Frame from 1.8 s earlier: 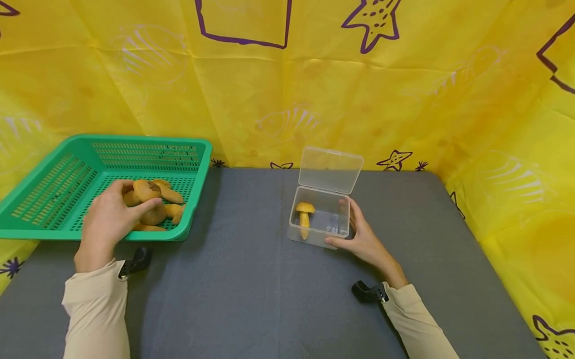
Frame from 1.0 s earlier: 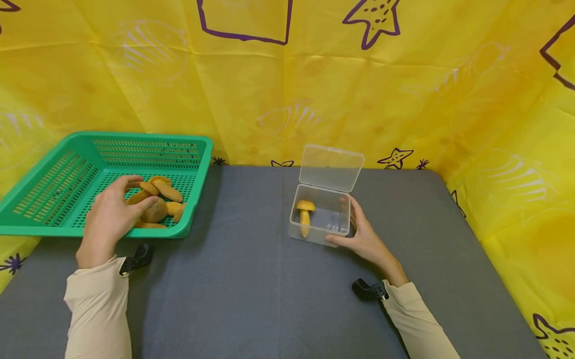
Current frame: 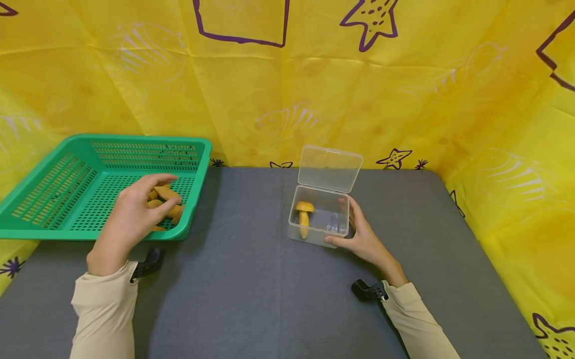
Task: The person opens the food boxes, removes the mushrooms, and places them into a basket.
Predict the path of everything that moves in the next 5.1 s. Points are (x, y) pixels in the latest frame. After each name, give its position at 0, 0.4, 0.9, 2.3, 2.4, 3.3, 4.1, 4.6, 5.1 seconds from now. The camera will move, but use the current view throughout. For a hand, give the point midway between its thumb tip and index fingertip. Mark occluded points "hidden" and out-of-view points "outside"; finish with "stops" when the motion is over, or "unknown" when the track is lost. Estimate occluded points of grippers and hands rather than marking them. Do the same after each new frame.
left hand: (172, 190) (183, 191) (199, 196) (268, 206) (273, 205) (303, 206) (307, 209) stops

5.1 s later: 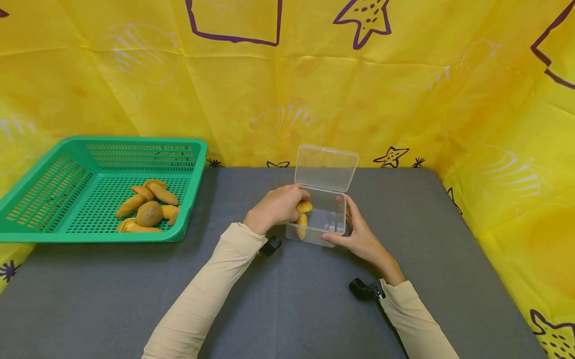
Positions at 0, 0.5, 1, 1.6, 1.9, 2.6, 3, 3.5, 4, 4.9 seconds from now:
yellow mushroom with thick stem: (303, 216) (303, 216) (304, 213) (306, 206) (306, 204) (291, 204) (289, 209) (284, 208) (265, 201) (217, 195)
left hand: (300, 211) (302, 213) (302, 210) (301, 201) (299, 199) (283, 204) (285, 212) (283, 212) (263, 206) (215, 197)

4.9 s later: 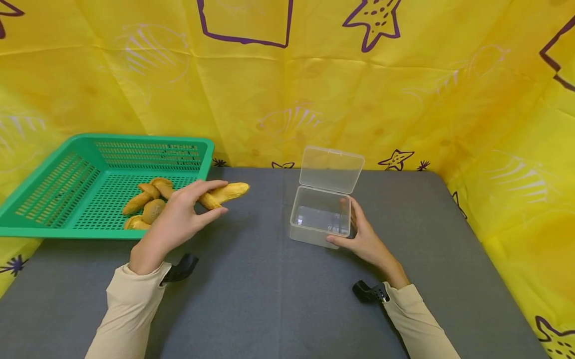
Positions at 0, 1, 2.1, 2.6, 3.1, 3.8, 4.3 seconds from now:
yellow mushroom with thick stem: (224, 194) (164, 184) (110, 191) (114, 193) (124, 211) (124, 211) hidden
left hand: (222, 197) (160, 187) (105, 190) (110, 191) (110, 192) (126, 189) (160, 189)

